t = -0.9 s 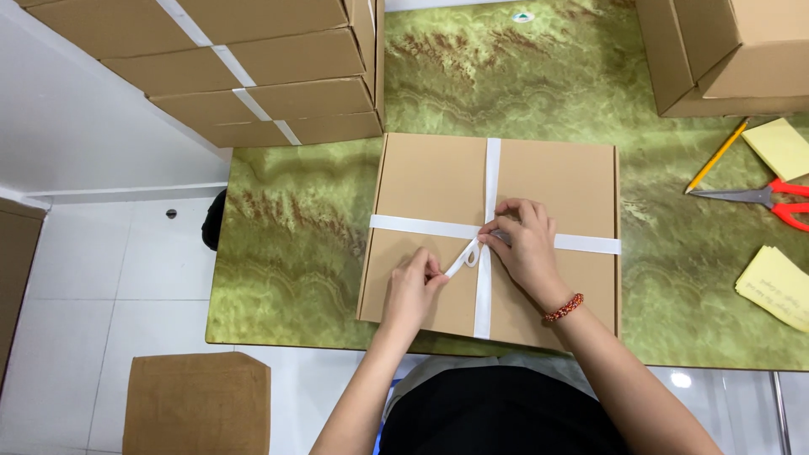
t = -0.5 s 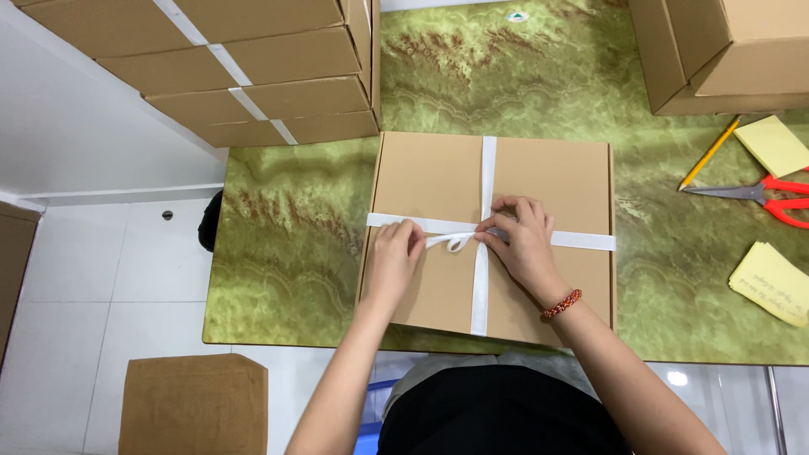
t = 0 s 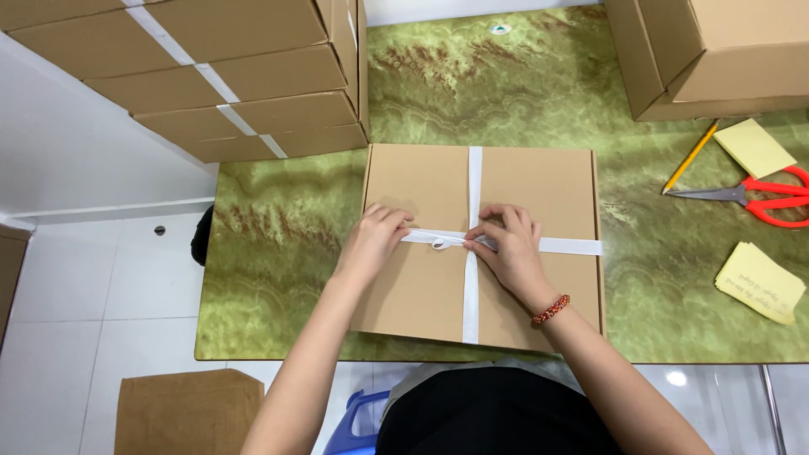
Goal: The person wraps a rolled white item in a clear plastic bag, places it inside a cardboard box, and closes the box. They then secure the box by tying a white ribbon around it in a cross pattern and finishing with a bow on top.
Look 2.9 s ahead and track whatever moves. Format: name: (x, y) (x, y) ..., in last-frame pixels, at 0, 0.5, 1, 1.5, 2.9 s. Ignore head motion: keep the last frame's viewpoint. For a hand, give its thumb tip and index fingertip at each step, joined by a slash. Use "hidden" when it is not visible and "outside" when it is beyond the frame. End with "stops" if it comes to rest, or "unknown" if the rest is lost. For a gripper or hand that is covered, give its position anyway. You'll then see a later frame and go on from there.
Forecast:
left hand: (406, 233)/(412, 221) (432, 279)/(441, 269) (458, 256)/(455, 254) (481, 243)/(480, 236) (483, 222)/(488, 215)
right hand: (467, 246)/(470, 241) (484, 245)/(490, 215) (502, 245)/(504, 234) (492, 275)/(492, 272) (502, 230)/(498, 235)

